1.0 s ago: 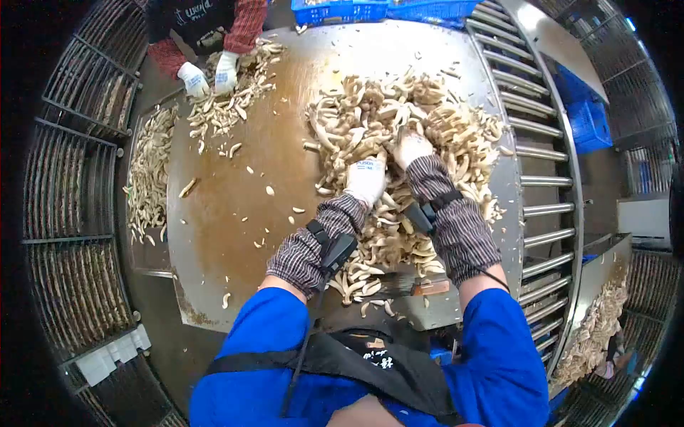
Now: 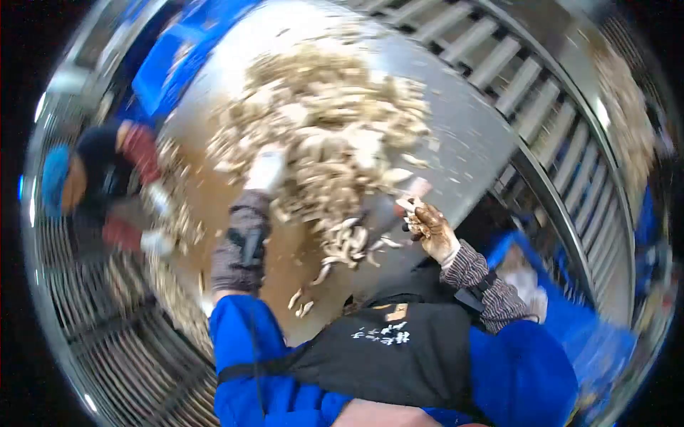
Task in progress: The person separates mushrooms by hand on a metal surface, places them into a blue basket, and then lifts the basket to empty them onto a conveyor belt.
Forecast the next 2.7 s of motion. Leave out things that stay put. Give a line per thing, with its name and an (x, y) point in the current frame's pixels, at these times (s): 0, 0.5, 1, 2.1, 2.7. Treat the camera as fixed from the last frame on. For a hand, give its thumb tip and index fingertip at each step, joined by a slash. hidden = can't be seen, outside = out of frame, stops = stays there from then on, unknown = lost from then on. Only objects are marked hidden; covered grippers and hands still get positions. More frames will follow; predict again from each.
small handful of mushroom scraps: (411, 210) (547, 313) hidden hidden hidden
cluster of pale mushrooms: hidden hidden hidden (252, 230) (260, 283)
left hand: (284, 164)/(285, 149) (272, 173)/(261, 149) (277, 223)/(285, 221) (262, 229)/(262, 223) (253, 288)/(254, 283)
right hand: (418, 211)/(410, 203) (540, 309)/(537, 306) (401, 250)/(395, 225) (265, 244)/(256, 228) (266, 272)/(262, 257)

